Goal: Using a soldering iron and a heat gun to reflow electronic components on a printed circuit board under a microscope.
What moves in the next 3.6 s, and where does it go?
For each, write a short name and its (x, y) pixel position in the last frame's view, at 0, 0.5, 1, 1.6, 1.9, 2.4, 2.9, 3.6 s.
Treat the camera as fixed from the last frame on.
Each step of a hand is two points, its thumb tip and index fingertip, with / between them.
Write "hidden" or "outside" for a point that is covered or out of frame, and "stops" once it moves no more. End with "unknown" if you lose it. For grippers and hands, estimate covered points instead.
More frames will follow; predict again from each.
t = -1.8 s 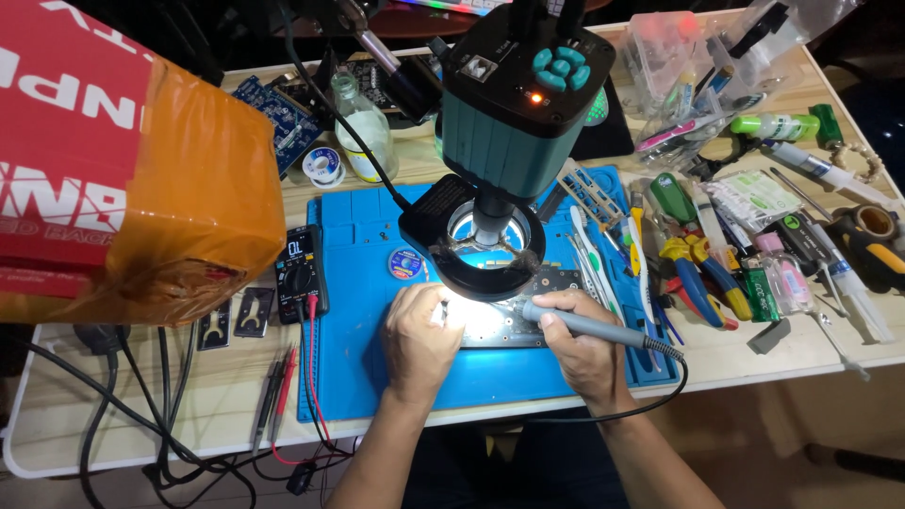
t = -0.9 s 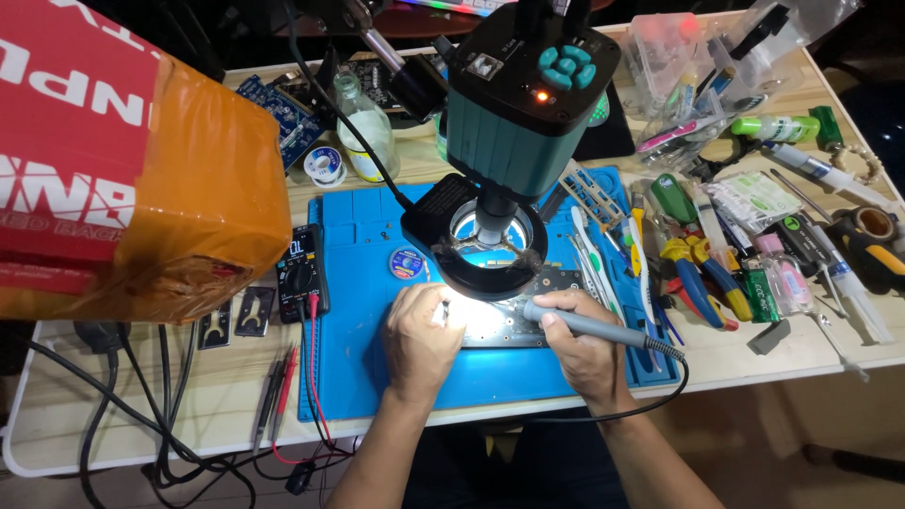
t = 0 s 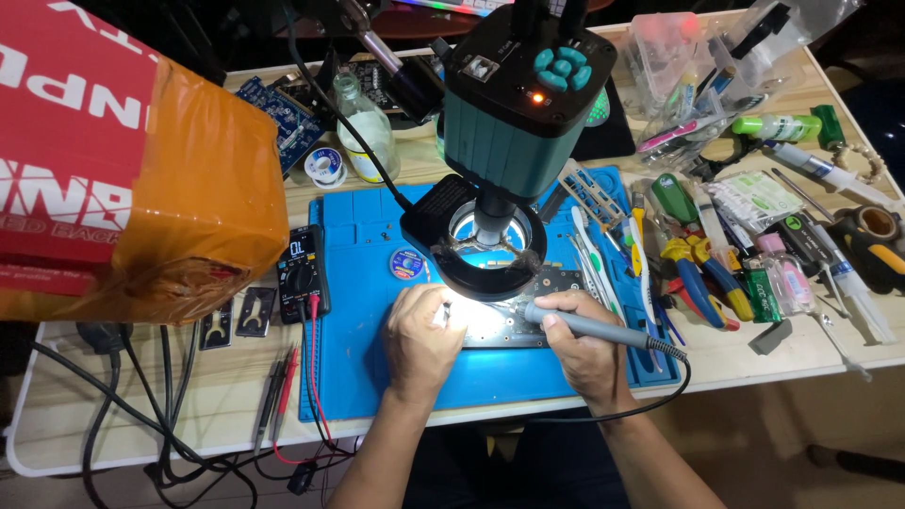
white solder spool: hidden hidden hidden hidden hidden hidden (440, 314) (383, 360)
left hand: (445, 308)/(454, 309) (444, 309)/(453, 310) (447, 309)/(456, 312) (447, 309)/(454, 313) (447, 309)/(454, 313) (445, 308)/(454, 314) (443, 310)/(447, 311) (167, 396)/(141, 385)

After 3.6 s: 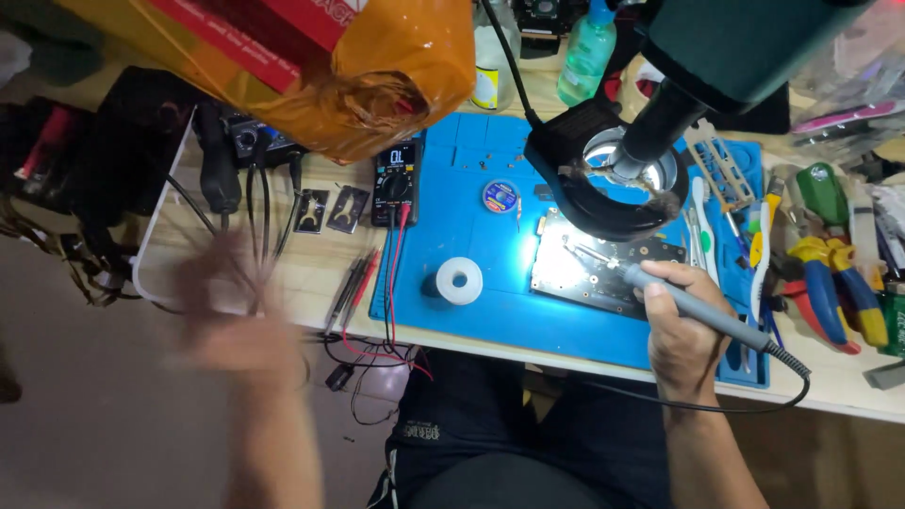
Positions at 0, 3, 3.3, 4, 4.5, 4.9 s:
grey soldering iron: (682, 300) (465, 435) (631, 413) (672, 327) (660, 323) (663, 322)
black heat gun: (218, 167) (439, 384) (410, 351) (457, 305) (468, 272) (449, 273)
left hand: (282, 251)/(264, 234) (311, 420)/(333, 418) (466, 360)/(437, 317) (540, 294)/(525, 244) (545, 279)/(526, 244) (535, 275)/(515, 241)
right hand: (656, 275)/(647, 261) (471, 466)/(441, 461) (610, 453)/(607, 391) (645, 301)/(633, 286) (636, 293)/(625, 282) (638, 287)/(630, 278)

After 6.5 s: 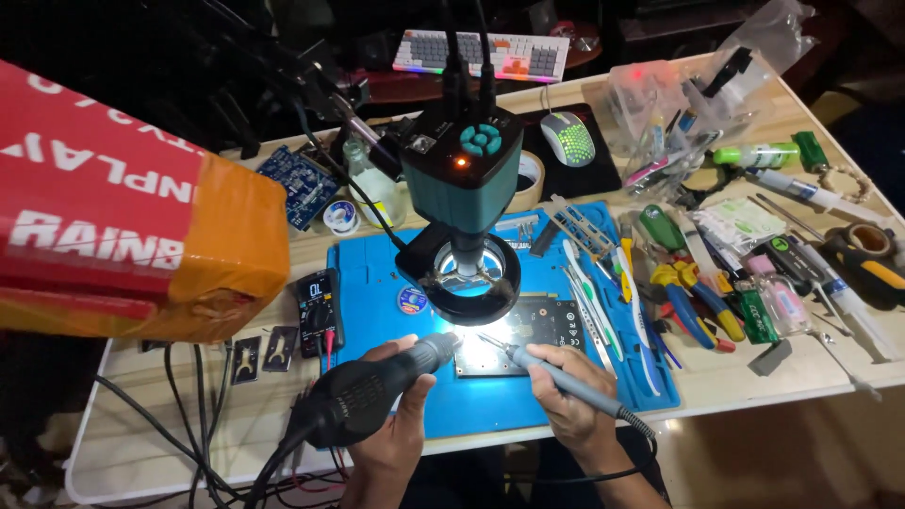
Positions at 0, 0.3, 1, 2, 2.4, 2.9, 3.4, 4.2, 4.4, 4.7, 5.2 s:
grey soldering iron: (559, 376) (561, 376) (561, 376) (535, 375) (526, 375) stops
left hand: (429, 376)/(401, 346) (431, 375)/(403, 345) (432, 373)/(398, 344) (420, 385)/(391, 356) stops
right hand: (534, 365)/(530, 349) (534, 364)/(530, 347) (532, 364)/(528, 347) (513, 388)/(516, 348) (539, 376)/(516, 348) stops

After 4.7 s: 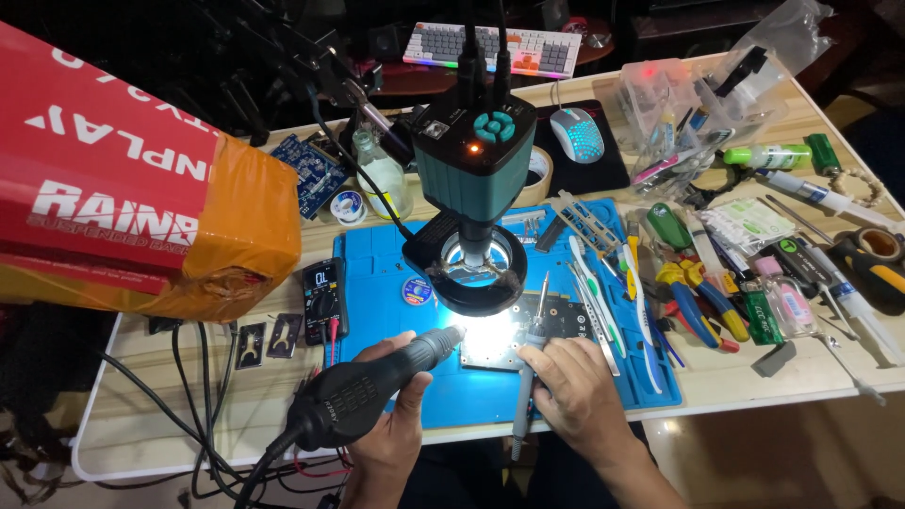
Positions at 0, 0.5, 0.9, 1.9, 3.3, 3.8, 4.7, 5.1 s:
black heat gun: (363, 387) (363, 388) (362, 389) (359, 393) (344, 396) (333, 396) stops
left hand: (426, 375)/(396, 345) (428, 374)/(399, 344) (427, 375)/(400, 345) (425, 379)/(403, 346) (410, 378)/(392, 349) (405, 377)/(386, 346) stops

